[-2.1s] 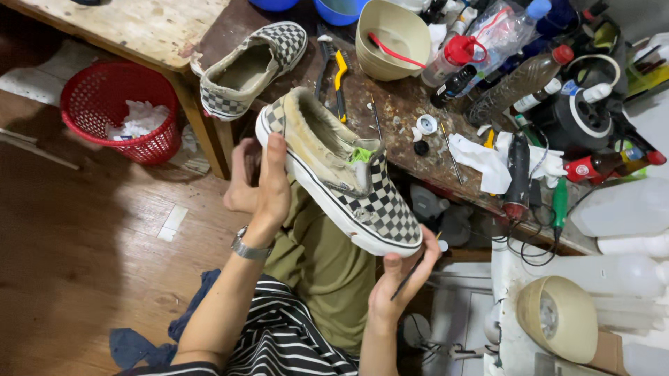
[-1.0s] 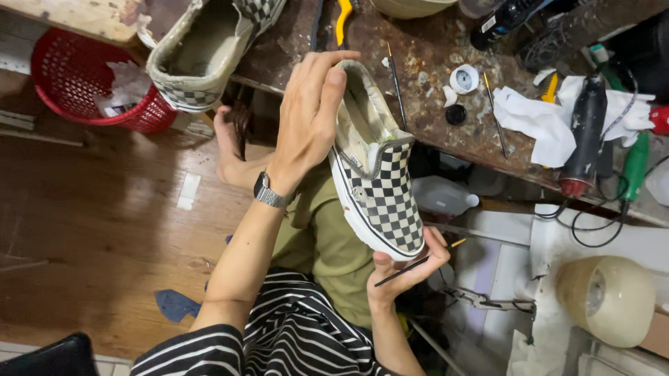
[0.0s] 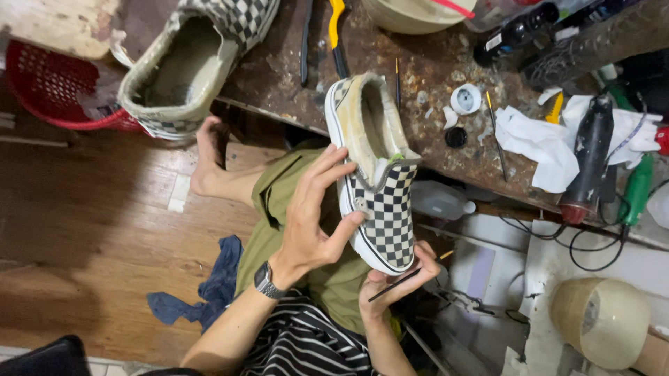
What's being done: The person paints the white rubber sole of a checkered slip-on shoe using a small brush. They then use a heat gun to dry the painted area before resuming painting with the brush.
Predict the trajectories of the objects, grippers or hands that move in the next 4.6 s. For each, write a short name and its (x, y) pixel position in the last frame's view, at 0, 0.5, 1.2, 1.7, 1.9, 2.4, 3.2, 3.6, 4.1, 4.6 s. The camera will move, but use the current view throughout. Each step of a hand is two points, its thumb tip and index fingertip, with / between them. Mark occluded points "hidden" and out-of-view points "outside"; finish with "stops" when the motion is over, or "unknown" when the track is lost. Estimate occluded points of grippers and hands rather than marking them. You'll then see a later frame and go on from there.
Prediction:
checkered slip-on shoe with green insert: (374, 173) (382, 171) (387, 175) (388, 170) (388, 169) (386, 173) (384, 169) stops
thin black paintbrush with gold tip: (409, 277) (428, 264) (526, 165) (524, 156) (523, 155) (520, 192) (454, 291) (454, 285) stops
left hand: (362, 214)/(350, 166) (401, 275)/(358, 170) (407, 272)/(363, 176) (412, 276)/(366, 177) (411, 276)/(366, 177) (409, 279)/(362, 176) (397, 259)/(360, 178) stops
right hand: (374, 279)/(413, 250) (416, 277)/(416, 255) (506, 152)/(498, 141) (491, 147)/(500, 136) (490, 146)/(497, 136) (515, 185)/(527, 186) (415, 249)/(435, 262) (413, 245)/(434, 255) stops

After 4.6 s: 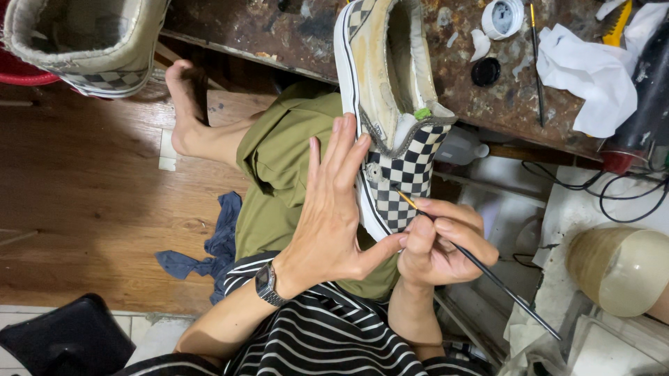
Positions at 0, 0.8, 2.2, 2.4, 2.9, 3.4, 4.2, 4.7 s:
thin black paintbrush with gold tip: (479, 264) (478, 261) (576, 99) (573, 95) (558, 188) (501, 262) (493, 255) (496, 258)
right hand: (426, 219)/(452, 229) (427, 218)/(451, 228) (532, 85)/(544, 87) (529, 82)/(541, 83) (587, 215)/(612, 199) (444, 219)/(470, 228) (432, 212)/(462, 221) (436, 211)/(464, 224)

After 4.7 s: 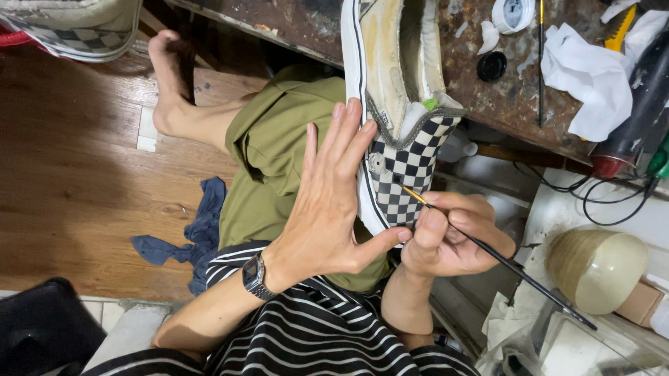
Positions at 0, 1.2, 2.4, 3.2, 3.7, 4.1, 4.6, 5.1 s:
thin black paintbrush with gold tip: (499, 257) (497, 253) (499, 254) (499, 254) (527, 235) (520, 237) stops
right hand: (439, 207)/(467, 222) (437, 206)/(465, 217) (439, 205)/(464, 219) (439, 206)/(465, 219) (451, 197)/(478, 204) (448, 197)/(474, 203) stops

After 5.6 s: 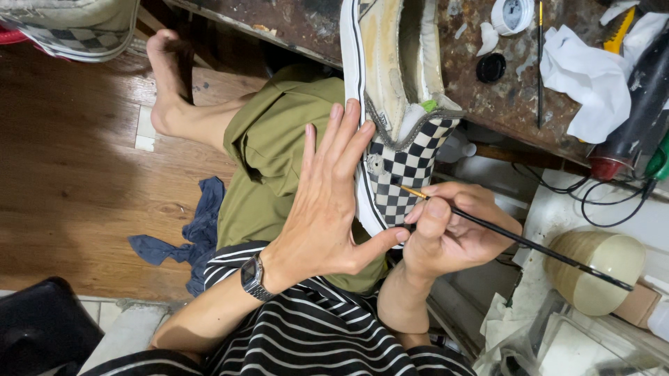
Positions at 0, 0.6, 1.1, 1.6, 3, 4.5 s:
thin black paintbrush with gold tip: (516, 238) (519, 241) (514, 250) stops

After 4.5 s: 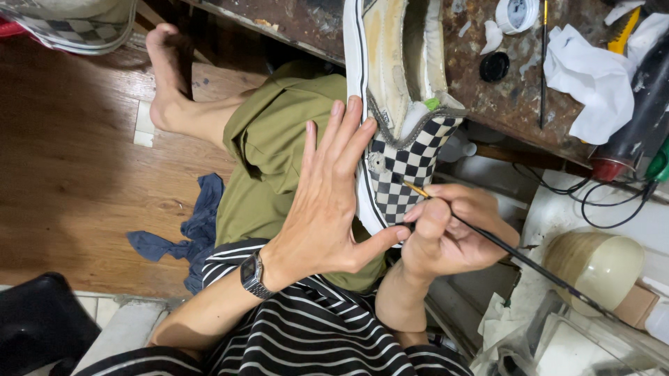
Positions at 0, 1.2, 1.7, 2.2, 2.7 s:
checkered slip-on shoe with green insert: (401, 113) (400, 112) (400, 112) (399, 110) (418, 118)
thin black paintbrush with gold tip: (511, 251) (513, 254) (511, 252) (515, 250) (587, 150)
left hand: (410, 232)/(369, 123) (410, 232)/(368, 123) (410, 232)/(368, 123) (412, 231)/(370, 122) (427, 234)/(384, 123)
right hand: (446, 196)/(467, 214) (448, 198)/(468, 214) (443, 199)/(466, 217) (450, 195)/(467, 213) (570, 128)/(554, 118)

